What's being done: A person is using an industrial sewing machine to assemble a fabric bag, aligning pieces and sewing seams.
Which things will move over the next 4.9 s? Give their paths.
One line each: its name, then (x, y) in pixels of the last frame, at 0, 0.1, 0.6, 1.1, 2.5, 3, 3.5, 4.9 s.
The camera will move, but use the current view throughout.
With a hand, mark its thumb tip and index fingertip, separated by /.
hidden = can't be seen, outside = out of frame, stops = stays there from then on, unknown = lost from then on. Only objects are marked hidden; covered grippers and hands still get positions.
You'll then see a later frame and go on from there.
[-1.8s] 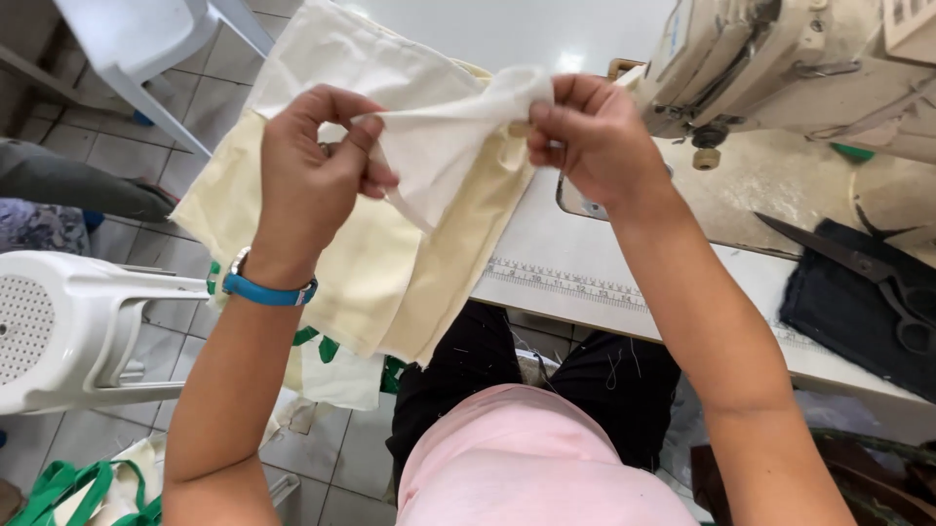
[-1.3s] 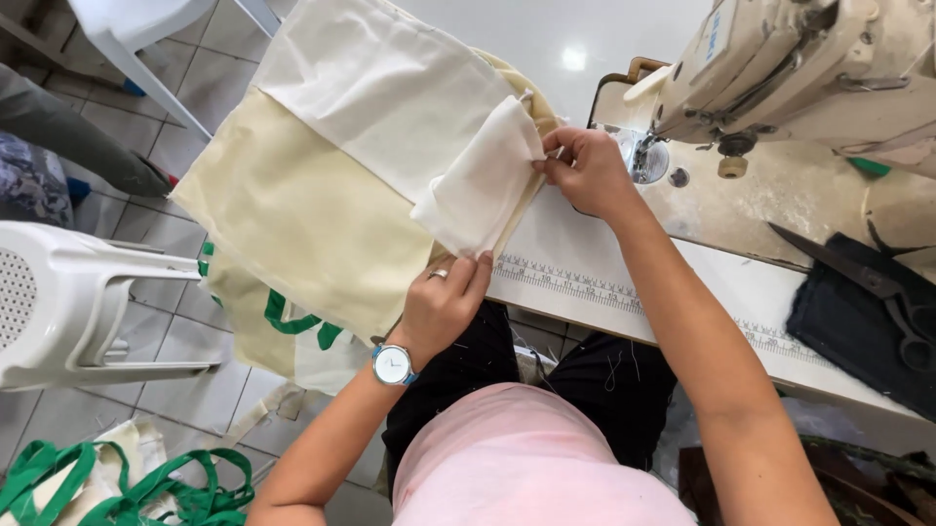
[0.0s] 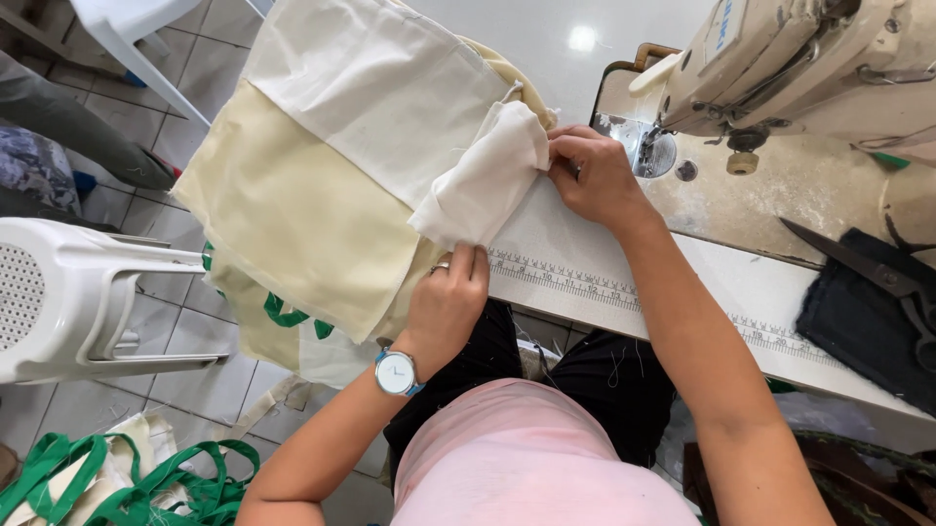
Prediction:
cream fabric bag with white pocket panel and green handles: (344, 168) (345, 164) (380, 199) (421, 240) (362, 322) (209, 165) (468, 146) (469, 161)
small white fabric piece: (483, 178) (477, 177) (399, 261) (569, 142) (302, 310) hidden hidden hidden
left hand: (470, 257)/(475, 252) (464, 256)/(471, 250) (176, 382)/(225, 352) (435, 96)/(470, 101) (224, 341)/(186, 363) (408, 108)/(435, 113) (647, 203)/(631, 211) (591, 311)/(593, 294)
right hand: (549, 165)/(542, 162) (548, 163)/(538, 160) (606, 280)/(608, 287) (610, 197)/(632, 164) (356, 382)/(345, 340) (458, 255)/(458, 264) (584, 321)/(586, 332) (636, 220)/(626, 225)

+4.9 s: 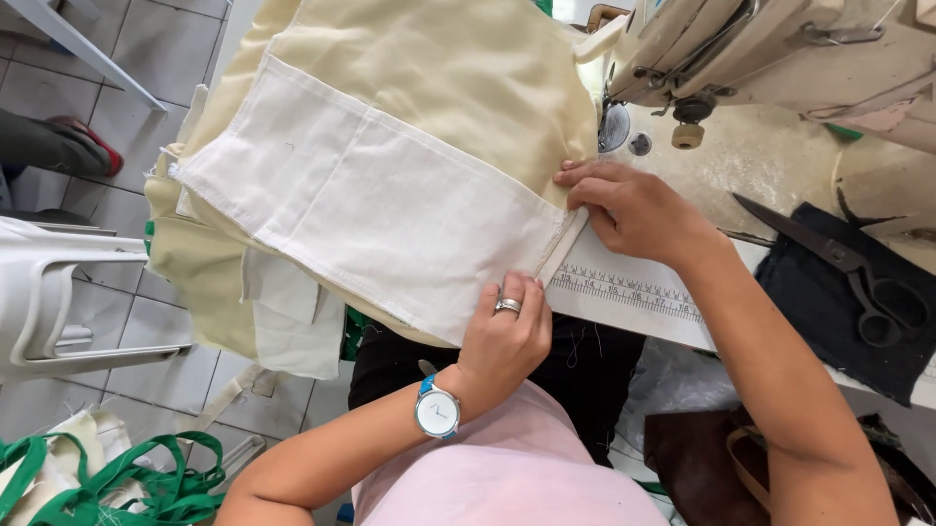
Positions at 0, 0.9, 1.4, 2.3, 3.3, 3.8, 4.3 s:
left hand: (536, 300)/(539, 282) (526, 306)/(529, 297) (504, 327)/(508, 320) (487, 313)/(475, 326) (533, 257)/(533, 248) (546, 267)/(555, 243) (545, 274)/(561, 241)
right hand: (584, 202)/(573, 208) (576, 234)/(569, 223) (565, 237)/(556, 235) (555, 225)/(564, 219) (568, 236)/(566, 225) stops

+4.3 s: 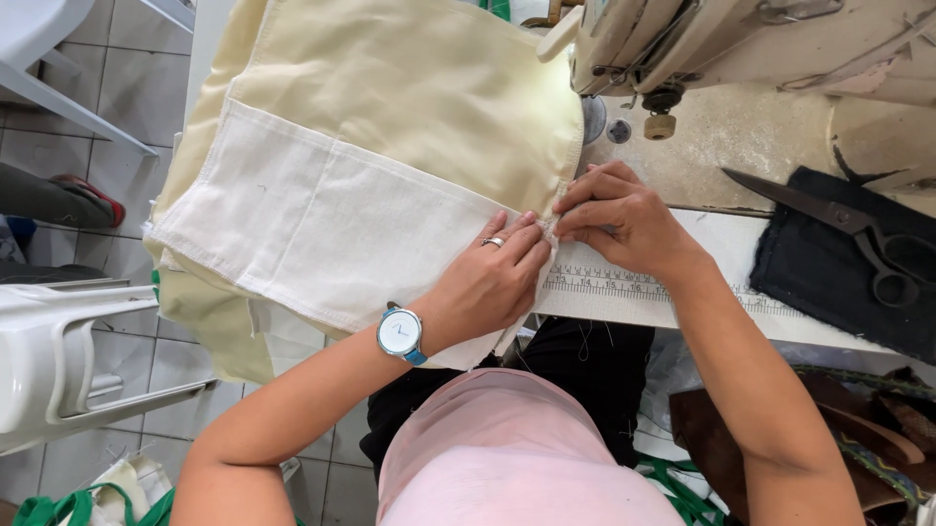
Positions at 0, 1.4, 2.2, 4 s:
cream fabric bag with white pocket panel and green handles: (380, 161) (375, 160) (343, 180) (389, 93)
left hand: (536, 279)/(548, 244) (533, 285)/(553, 253) (485, 262)/(523, 236) (542, 171)/(577, 150)
right hand: (557, 238)/(553, 229) (547, 228)/(552, 221) (595, 209)/(594, 199) outside

